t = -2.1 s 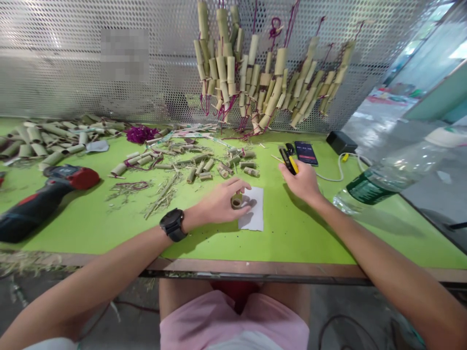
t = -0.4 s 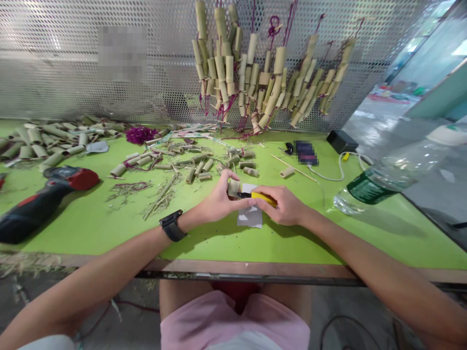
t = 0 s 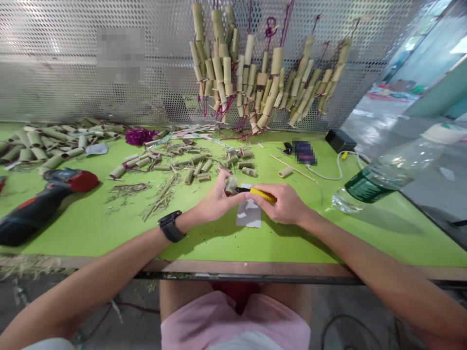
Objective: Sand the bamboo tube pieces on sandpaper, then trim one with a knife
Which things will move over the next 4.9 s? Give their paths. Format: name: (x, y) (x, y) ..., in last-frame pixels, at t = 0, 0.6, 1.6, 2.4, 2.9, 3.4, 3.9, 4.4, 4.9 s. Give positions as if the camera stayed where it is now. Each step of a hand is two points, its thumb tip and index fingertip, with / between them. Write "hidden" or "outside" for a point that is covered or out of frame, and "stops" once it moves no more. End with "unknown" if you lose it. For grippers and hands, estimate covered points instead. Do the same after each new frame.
yellow and black utility knife: (258, 193) (255, 196) (255, 199) (254, 198) (257, 191) (258, 196) (260, 188) (258, 197) (266, 178)
left hand: (251, 193)/(234, 186) (255, 195)/(238, 185) (253, 197)/(237, 186) (251, 195)/(237, 183) (252, 187)/(234, 190) (255, 197)/(240, 189) (250, 188)/(234, 192) (247, 193)/(242, 189) (243, 196)/(236, 196)
right hand: (250, 196)/(248, 195) (247, 199)/(243, 196) (244, 201)/(244, 202) (245, 200)/(245, 201) (250, 194)/(250, 195) (248, 198)/(248, 204) (253, 191)/(251, 192) (251, 199)/(247, 200) (260, 184)/(257, 186)

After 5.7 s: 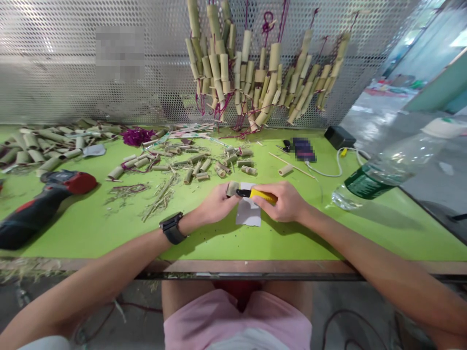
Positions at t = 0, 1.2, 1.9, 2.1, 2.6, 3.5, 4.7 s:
yellow and black utility knife: (258, 194) (267, 177) (256, 195) (273, 172) (257, 195) stops
right hand: (252, 197)/(250, 195) (259, 179)/(258, 184) (250, 197)/(250, 198) (260, 177)/(260, 184) (250, 199)/(249, 202) stops

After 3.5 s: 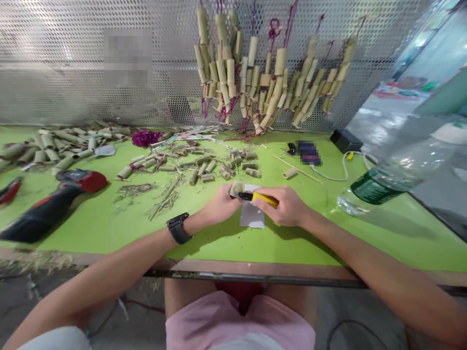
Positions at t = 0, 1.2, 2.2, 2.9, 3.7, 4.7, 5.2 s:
yellow and black utility knife: (260, 197) (262, 197) (263, 193) (269, 181) (261, 192) (265, 184) (261, 194)
right hand: (253, 201)/(252, 203) (254, 200)/(252, 202) (255, 196)/(254, 198) (261, 184)/(259, 188) (256, 191)/(255, 191) (258, 185)/(258, 189) (252, 196)/(251, 198)

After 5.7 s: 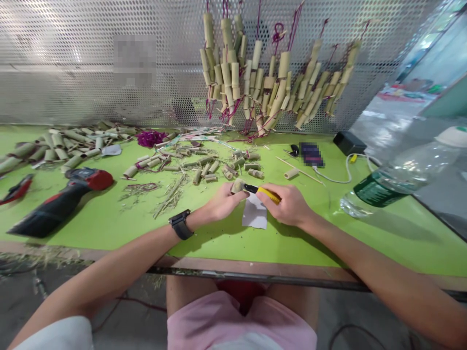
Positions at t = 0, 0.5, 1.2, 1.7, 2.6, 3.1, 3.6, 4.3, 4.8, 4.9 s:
yellow and black utility knife: (263, 193) (262, 193) (276, 176) (263, 193) (262, 195) (265, 190) (262, 195) (280, 174) (257, 199) (257, 199)
left hand: (251, 195)/(239, 199) (250, 189)/(236, 196) (252, 195)/(239, 199) (250, 192)/(238, 197) (247, 194)/(237, 200) (242, 199)/(233, 201) (242, 195)/(232, 199) (240, 195)/(229, 199) (237, 198)/(233, 200) (237, 198)/(233, 201)
right hand: (256, 193)/(255, 196) (255, 195)/(255, 198) (267, 176)/(266, 184) (255, 195)/(255, 198) (255, 198)/(256, 202) (259, 189)/(262, 195) (254, 196)/(257, 203) (269, 173)/(270, 183) (250, 199)/(254, 206) (249, 200)/(253, 207)

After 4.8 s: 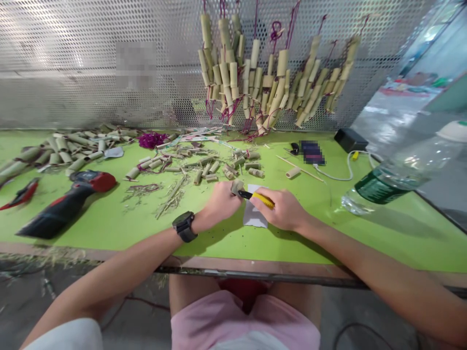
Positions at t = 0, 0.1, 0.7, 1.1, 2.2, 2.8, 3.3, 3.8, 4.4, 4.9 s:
yellow and black utility knife: (258, 198) (258, 198) (263, 190) (259, 198) (258, 197) (267, 182) (257, 198) (278, 174) (258, 198) (279, 175)
left hand: (238, 197)/(234, 200) (238, 197)/(234, 200) (238, 193)/(229, 197) (237, 196)/(233, 199) (246, 192)/(240, 199) (248, 187)/(234, 196) stops
right hand: (251, 199)/(255, 206) (250, 199)/(254, 206) (256, 190)/(259, 198) (251, 199)/(256, 206) (251, 198)/(254, 205) (260, 183)/(260, 191) (250, 199)/(253, 206) (268, 174)/(267, 182) (251, 199)/(254, 206) (268, 174)/(267, 183)

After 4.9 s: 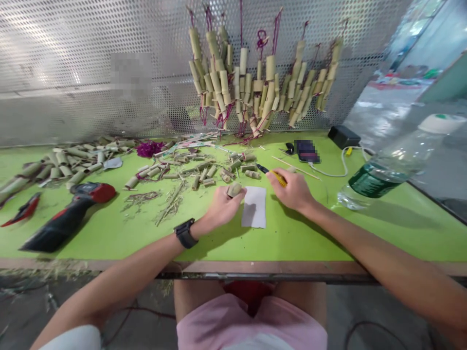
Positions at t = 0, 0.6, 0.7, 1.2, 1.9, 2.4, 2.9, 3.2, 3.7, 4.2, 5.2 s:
short bamboo tube piece: (234, 190) (231, 187) (232, 190) (233, 191) (232, 189) (232, 191) (239, 201) (231, 190) (239, 198) (230, 189) (231, 190)
yellow and black utility knife: (273, 175) (253, 197) (259, 184) (258, 191) (258, 191) (257, 196) (272, 175) (257, 193) (270, 176) (256, 195) (255, 196)
left hand: (245, 190)/(231, 201) (243, 189)/(232, 198) (244, 189)/(231, 200) (244, 193)/(232, 201) (248, 193)/(232, 202) (246, 193)/(233, 201) (256, 199)/(232, 207) (244, 191)/(231, 200) (252, 202)/(233, 208) (241, 194)/(229, 200) (240, 194)/(231, 202)
right hand: (262, 175)/(263, 183) (246, 195)/(250, 201) (253, 186)/(257, 195) (250, 193)/(253, 202) (252, 189)/(255, 196) (250, 198)/(254, 203) (261, 175)/(264, 184) (249, 196)/(253, 202) (259, 177)/(261, 185) (247, 197)/(251, 201) (247, 197)/(250, 202)

